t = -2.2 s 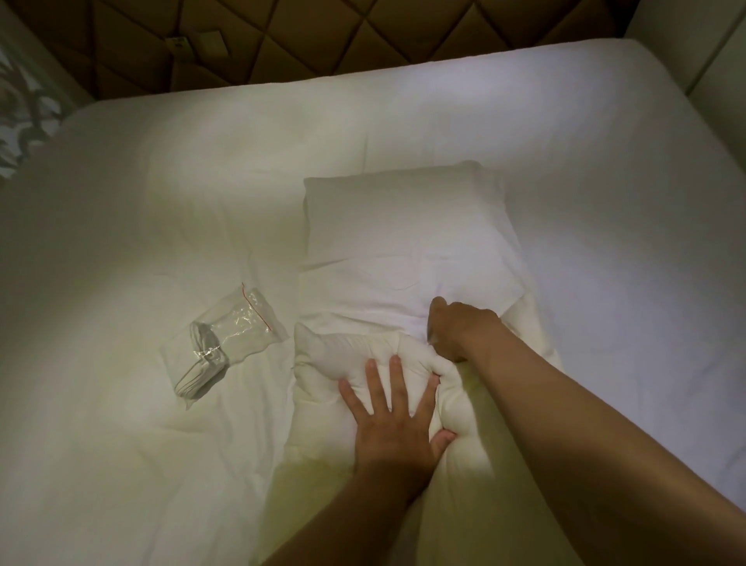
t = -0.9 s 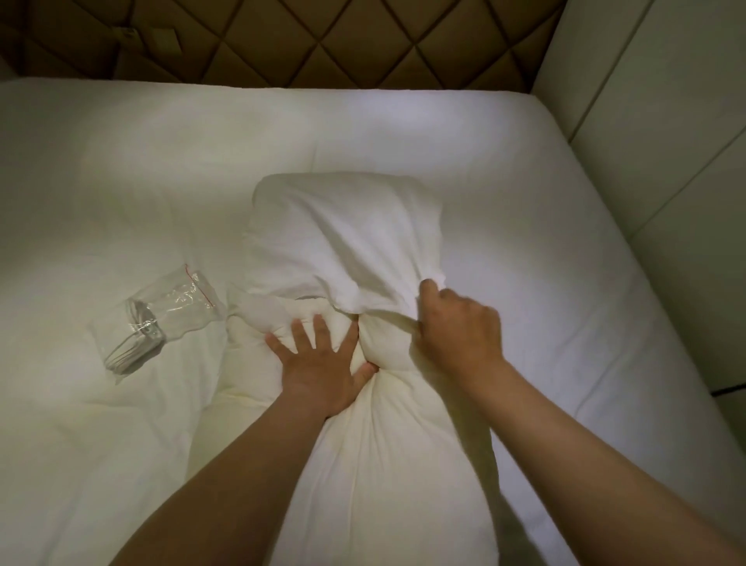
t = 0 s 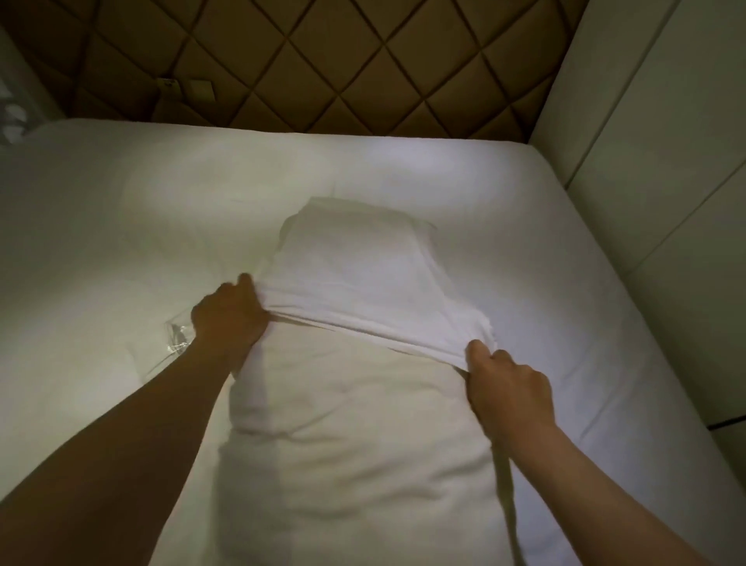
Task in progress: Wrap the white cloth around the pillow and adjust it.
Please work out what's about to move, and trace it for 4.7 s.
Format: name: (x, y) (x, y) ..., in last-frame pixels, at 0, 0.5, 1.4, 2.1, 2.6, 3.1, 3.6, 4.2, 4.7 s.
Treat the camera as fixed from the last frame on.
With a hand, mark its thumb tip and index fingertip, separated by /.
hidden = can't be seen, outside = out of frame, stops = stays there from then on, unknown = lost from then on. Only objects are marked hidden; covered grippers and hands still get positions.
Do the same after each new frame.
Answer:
white cloth pillowcase: (367, 278) (362, 265) (369, 271) (370, 281) (372, 274) (355, 269) (364, 283) (371, 282) (384, 284)
soft cream pillow: (367, 432) (364, 421) (369, 421) (374, 429) (385, 430) (376, 442) (395, 455) (371, 447) (382, 451)
left hand: (254, 306)/(239, 301) (256, 319)/(267, 291) (248, 301)/(261, 294) (255, 347)/(256, 353) (271, 313)/(260, 277) (268, 356)/(267, 297) (288, 389)/(289, 330) (500, 478)/(493, 396) (456, 383)/(446, 351)
right hand: (480, 366)/(476, 355) (467, 339)/(481, 319) (491, 351)/(487, 368) (495, 374)/(495, 380) (279, 369)/(329, 325) (377, 336)/(369, 348) (323, 344)/(331, 350) (485, 331)/(488, 329) (498, 338)/(503, 346)

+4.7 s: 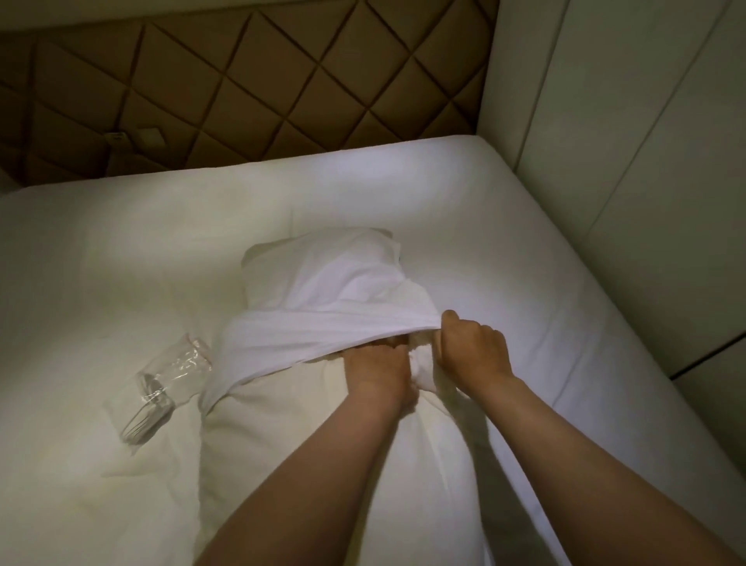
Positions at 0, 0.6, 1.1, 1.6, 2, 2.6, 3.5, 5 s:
white cloth pillowcase: (329, 301) (331, 301) (332, 335) (327, 338) (308, 341) (282, 320) outside hidden
soft cream pillow: (350, 461) (365, 467) (347, 486) outside (325, 555) (350, 552) outside outside
left hand: (411, 382)/(400, 353) (363, 348)/(367, 319) (343, 404)/(326, 406) (250, 440)/(236, 414) (240, 502)/(207, 506) (322, 446)/(289, 419) (32, 56)/(5, 89) unknown
right hand: (443, 333)/(448, 339) (445, 339)/(451, 343) (419, 443)/(419, 448) (426, 416)/(432, 417) (371, 401)/(365, 392) (344, 335)/(339, 327) (383, 36)/(391, 10) unknown

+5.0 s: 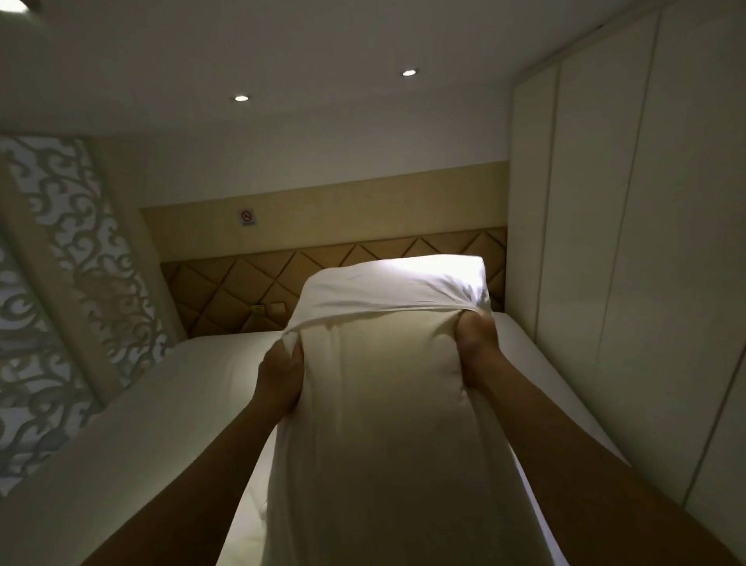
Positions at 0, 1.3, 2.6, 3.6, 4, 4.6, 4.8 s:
white cloth pillowcase: (394, 287) (368, 401) (417, 344) (396, 313) (425, 341) (391, 373) (371, 390)
soft cream pillow: (390, 426) (413, 547) (376, 502) (403, 472) (412, 489) (428, 518) (460, 528)
left hand: (301, 336)/(301, 349) (390, 443)/(385, 436) (374, 384)/(368, 380) (396, 354)/(384, 355) (394, 392)/(383, 372) (380, 429)/(375, 433) (365, 444)/(360, 448)
right hand: (467, 307)/(455, 307) (396, 427)/(404, 424) (385, 376)/(385, 385) (402, 337)/(410, 352) (383, 364)/(390, 375) (391, 417)/(403, 422) (386, 430)/(387, 427)

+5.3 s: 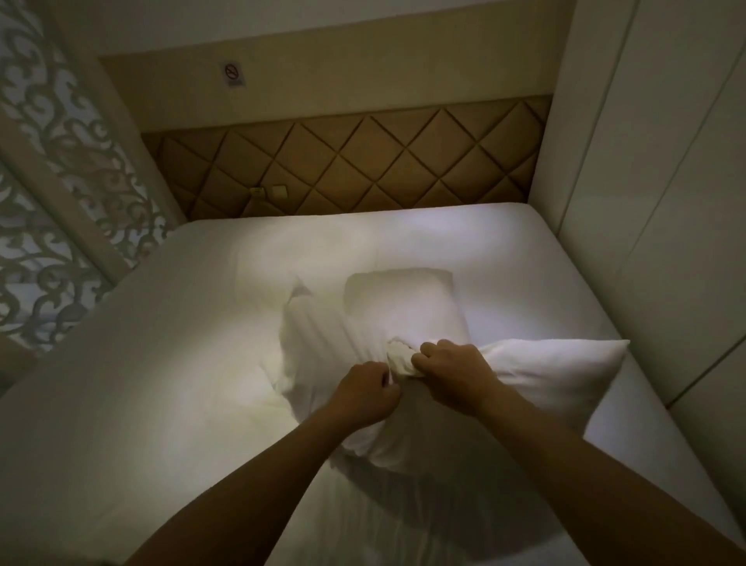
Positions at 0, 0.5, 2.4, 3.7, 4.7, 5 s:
white cloth pillowcase: (324, 356) (303, 412) (299, 408) (283, 403) (330, 374) (332, 382)
soft cream pillow: (484, 408) (468, 438) (471, 462) (470, 437) (455, 377) (441, 379)
left hand: (397, 386)/(386, 398) (373, 422)/(364, 435) (386, 414)/(381, 411) (388, 404)/(370, 392) (377, 373)/(370, 364) (387, 441)/(369, 430)
right hand: (433, 395)/(430, 383) (416, 441)/(411, 423) (386, 427)/(389, 429) (409, 398)/(413, 391) (407, 357)/(404, 366) (395, 375)/(393, 369)

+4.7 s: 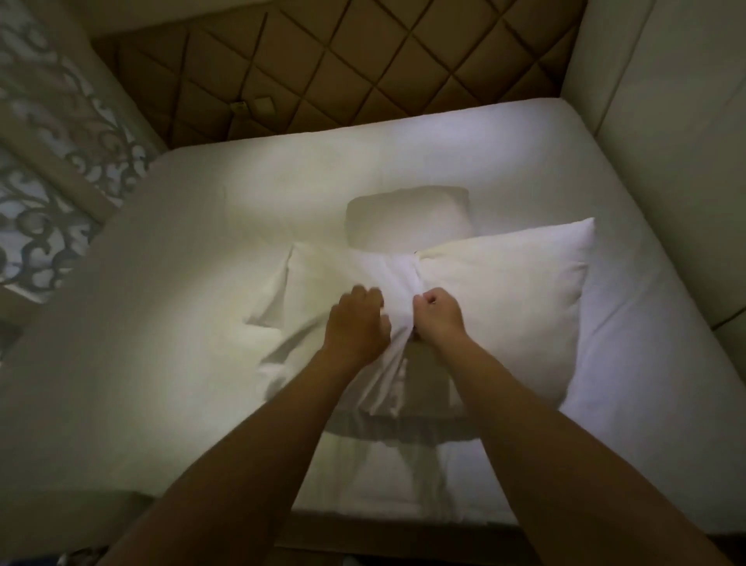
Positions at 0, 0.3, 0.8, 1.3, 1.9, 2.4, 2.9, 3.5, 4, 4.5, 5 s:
white cloth pillowcase: (329, 317) (335, 323) (328, 324) (329, 315) (332, 321) (328, 308) (322, 317) (307, 335) (303, 366) (285, 338) (311, 330)
soft cream pillow: (478, 315) (459, 316) (449, 322) (445, 319) (442, 314) (446, 329) (451, 349) (453, 384) (436, 393) (420, 402) (433, 382)
left hand: (385, 315)/(376, 304) (399, 384)/(379, 372) (366, 403)/(358, 414) (389, 382)/(388, 399) (391, 388)/(382, 398) (394, 277)/(383, 267) (387, 290)/(382, 285) (371, 327)/(364, 333) (418, 390)/(403, 397) (366, 356)/(353, 366) (394, 360)/(396, 357)
right hand: (420, 294)/(416, 305) (406, 315)/(403, 308) (440, 414)/(415, 371) (399, 363)/(391, 350) (389, 359)/(387, 359) (415, 291)/(430, 259) (409, 345)/(425, 334) (382, 365)/(396, 329) unknown

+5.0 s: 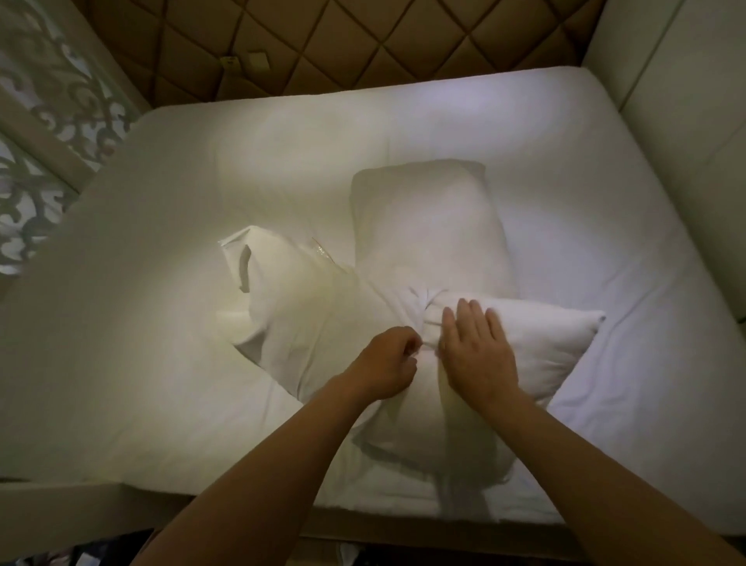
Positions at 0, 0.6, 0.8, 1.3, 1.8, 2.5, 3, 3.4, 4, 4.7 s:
white cloth pillowcase: (321, 321) (333, 311) (333, 317) (329, 310) (326, 300) (331, 291) (338, 279) (332, 299) (337, 300) (464, 189)
soft cream pillow: (455, 379) (447, 359) (442, 352) (464, 328) (455, 286) (474, 294) (483, 309) (472, 311) (467, 353) (546, 298)
left hand: (414, 355)/(415, 352) (367, 389)/(365, 389) (387, 364)/(377, 377) (408, 254)/(414, 271) (390, 326)/(380, 330) (420, 273)/(410, 287) (458, 312)/(436, 311) (422, 318)/(410, 330) (455, 322)/(434, 336) (438, 280)/(428, 292)
right hand: (451, 351)/(458, 318) (422, 347)/(437, 308) (442, 372)/(445, 372) (477, 375)/(479, 339) (469, 262)/(461, 260) (468, 293)/(448, 245) (430, 309)/(438, 303) (427, 301)/(421, 286) (439, 274)/(431, 284) (480, 266)/(478, 267)

